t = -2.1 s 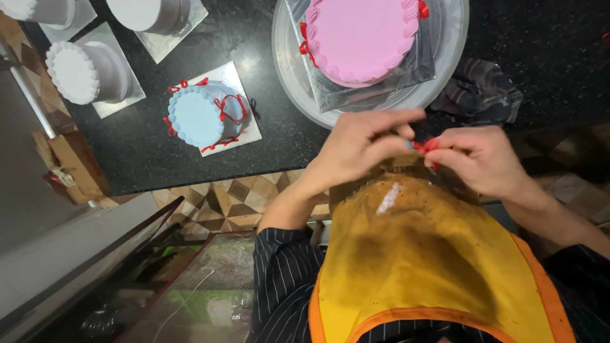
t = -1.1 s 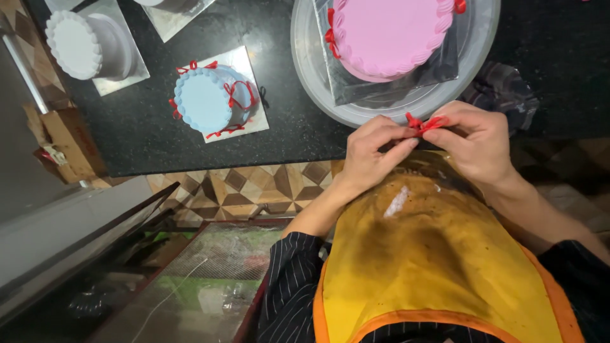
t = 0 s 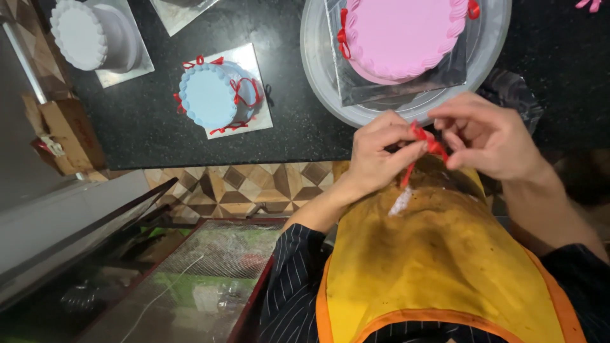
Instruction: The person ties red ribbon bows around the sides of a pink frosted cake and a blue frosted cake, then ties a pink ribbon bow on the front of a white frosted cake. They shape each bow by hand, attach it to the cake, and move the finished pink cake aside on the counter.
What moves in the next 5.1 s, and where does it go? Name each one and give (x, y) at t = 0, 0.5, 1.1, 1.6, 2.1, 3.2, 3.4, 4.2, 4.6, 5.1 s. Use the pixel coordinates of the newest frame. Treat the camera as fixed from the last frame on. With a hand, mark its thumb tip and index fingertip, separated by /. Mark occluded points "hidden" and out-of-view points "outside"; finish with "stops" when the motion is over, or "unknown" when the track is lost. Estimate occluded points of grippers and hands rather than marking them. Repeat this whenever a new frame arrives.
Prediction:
red ribbon bow: (426, 143) (418, 135) (414, 116) (405, 90) (406, 82) (410, 79) (412, 78) (410, 79) stops
left hand: (427, 151)/(427, 140) (411, 141)/(409, 127) (398, 127)/(394, 118) (388, 103)/(381, 97) (392, 103)/(386, 98) (402, 108)/(387, 96) (402, 107)/(387, 97) (395, 104)/(385, 101) (394, 103)/(384, 100) (396, 99)/(386, 98)
right hand: (444, 161)/(435, 117) (424, 132)/(425, 122) (418, 117)/(420, 109) (409, 91)/(419, 87) (410, 82)/(424, 89) (425, 82)/(430, 80) (432, 94)/(427, 91) (433, 79)/(437, 86) (424, 90)/(420, 88) (415, 100)/(418, 90)

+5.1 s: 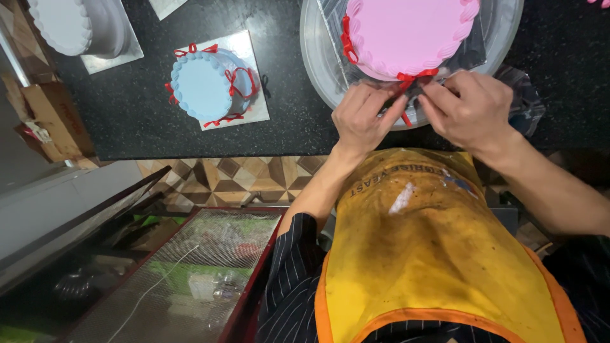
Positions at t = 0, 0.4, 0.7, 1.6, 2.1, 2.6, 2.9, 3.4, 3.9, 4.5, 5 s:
pink frosted cake on silver board: (411, 33) (411, 33) (411, 33) (411, 33) (411, 33) (411, 33) (411, 33) (411, 33) (418, 28) (401, 27) (389, 33)
round metal cake turntable: (412, 40) (412, 40) (412, 40) (412, 40) (412, 40) (412, 40) (412, 40) (412, 40) (424, 36) (417, 39) (401, 39)
left hand: (403, 96)/(393, 95) (402, 92)/(392, 94) (400, 91)/(391, 95) (397, 91)/(386, 89) (398, 92)/(391, 91) (395, 92)/(386, 91) (396, 91)/(383, 89) (393, 91)/(384, 92) (387, 94)/(376, 93) (371, 88)/(362, 92) (295, 84)/(293, 75)
right hand: (422, 98)/(427, 88) (411, 114)/(416, 117) (423, 102)/(430, 104) (418, 94)/(422, 90) (409, 103)/(411, 86) (419, 95)/(423, 86) (420, 87)/(437, 88) (430, 85)/(457, 87) (421, 93)/(450, 88) (429, 91)/(460, 86) (606, 91)/(605, 91)

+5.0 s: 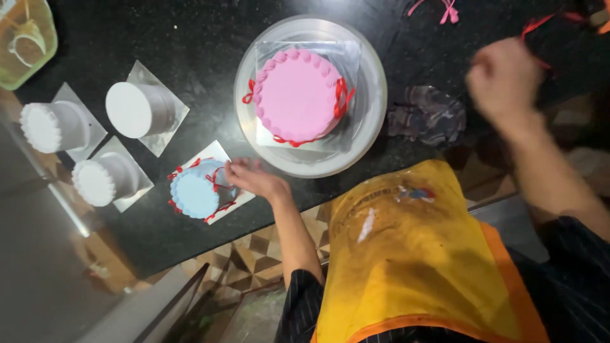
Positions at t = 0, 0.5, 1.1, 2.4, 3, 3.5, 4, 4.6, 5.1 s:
pink frosted cake on silver board: (299, 96) (295, 99) (310, 110) stops
red ribbon bow: (539, 29) (505, 48) (373, 170) (363, 210) (353, 197) (348, 194) (357, 205) (363, 184) (344, 172)
left hand: (243, 164)/(240, 157) (268, 179)/(280, 163) (346, 197)/(324, 170) (368, 211)/(366, 199) (356, 196)/(355, 190) (352, 194)/(351, 189) (366, 209)/(364, 200) (332, 187)/(320, 178) (350, 181)/(344, 178)
right hand: (486, 70)/(484, 71) (524, 40)/(522, 37) (378, 172)/(375, 174) (377, 204)/(375, 194) (374, 189)/(371, 184) (370, 189)/(370, 186) (375, 203)/(373, 196) (379, 181)/(376, 179) (359, 171)/(357, 166)

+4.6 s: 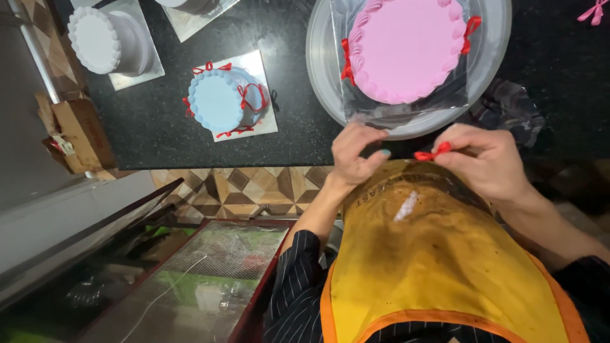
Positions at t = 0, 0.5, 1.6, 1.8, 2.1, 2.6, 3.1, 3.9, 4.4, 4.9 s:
red ribbon bow: (433, 153) (420, 133) (422, 139) (423, 137) (419, 120) (418, 108) stops
left hand: (390, 146)/(382, 132) (409, 148)/(405, 142) (407, 145)/(404, 135) (404, 142)/(402, 134) (403, 136)/(399, 129) (399, 131)/(393, 123) (397, 129)/(390, 119) (395, 132)/(385, 120) (399, 133)/(390, 121) (399, 131)/(391, 121)
right hand: (440, 159)/(440, 156) (423, 141)/(424, 135) (420, 143)/(424, 132) (423, 137)/(428, 126) (418, 124)/(429, 117) (419, 114)/(430, 111) (418, 108)/(432, 111) (427, 118)/(427, 117) (422, 117)/(434, 113) (427, 105)/(427, 100)

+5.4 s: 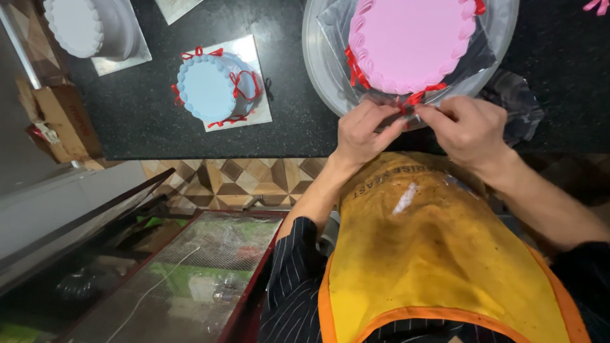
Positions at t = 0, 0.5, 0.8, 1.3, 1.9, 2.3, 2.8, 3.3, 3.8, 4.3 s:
red ribbon bow: (422, 95) (422, 95) (422, 96) (422, 97) (414, 99) (416, 97) (414, 98) (414, 99) (414, 99) (194, 197)
left hand: (403, 120)/(395, 109) (399, 118)/(393, 112) (397, 118)/(392, 112) (398, 117)/(393, 111) (396, 106)/(388, 104) (397, 105)/(390, 102) (395, 100)/(388, 96) (394, 101)/(388, 95) (394, 103)/(385, 101) (381, 103)/(371, 105)
right hand: (429, 110)/(423, 109) (430, 101)/(431, 104) (427, 100)/(432, 107) (422, 110)/(427, 102) (402, 124)/(407, 127) (414, 112)/(422, 112) (416, 107)/(431, 106) (416, 110)/(421, 104) (416, 112)/(421, 104) (452, 99)/(458, 96)

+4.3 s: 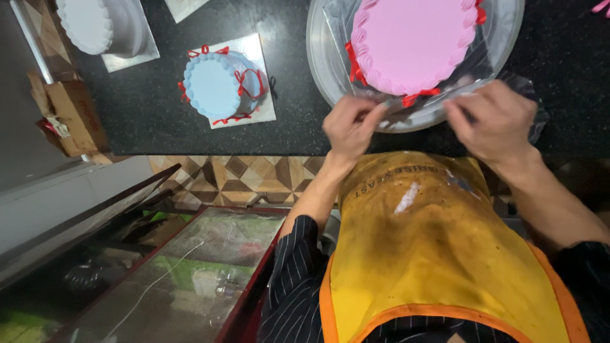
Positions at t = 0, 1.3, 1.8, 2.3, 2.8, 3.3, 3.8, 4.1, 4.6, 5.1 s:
pink frosted cake on silver board: (413, 43) (354, 97) (162, 191) (149, 208) (160, 181) (169, 121) stops
white scalloped cake on silver board: (98, 25) (98, 25) (98, 25) (98, 25) (98, 25) (98, 25) (98, 25) (180, 21) (153, 28) (169, 80)
left hand: (382, 105)/(373, 107) (309, 124)/(326, 109) (198, 186)/(203, 162) (199, 199)/(200, 180) (217, 175)/(227, 162) (191, 170)/(189, 169) (233, 61)/(228, 50) (247, 54)/(240, 45) (229, 64)/(226, 48) (262, 120)/(260, 94)
right hand: (453, 102)/(460, 100) (414, 136)/(412, 126) (384, 175)/(379, 168) (350, 199)/(348, 192) (333, 193)/(332, 183) (270, 162)/(274, 157) (298, 26)/(294, 21) (308, 22)/(304, 21) (300, 22)/(296, 14) (357, 77)/(349, 54)

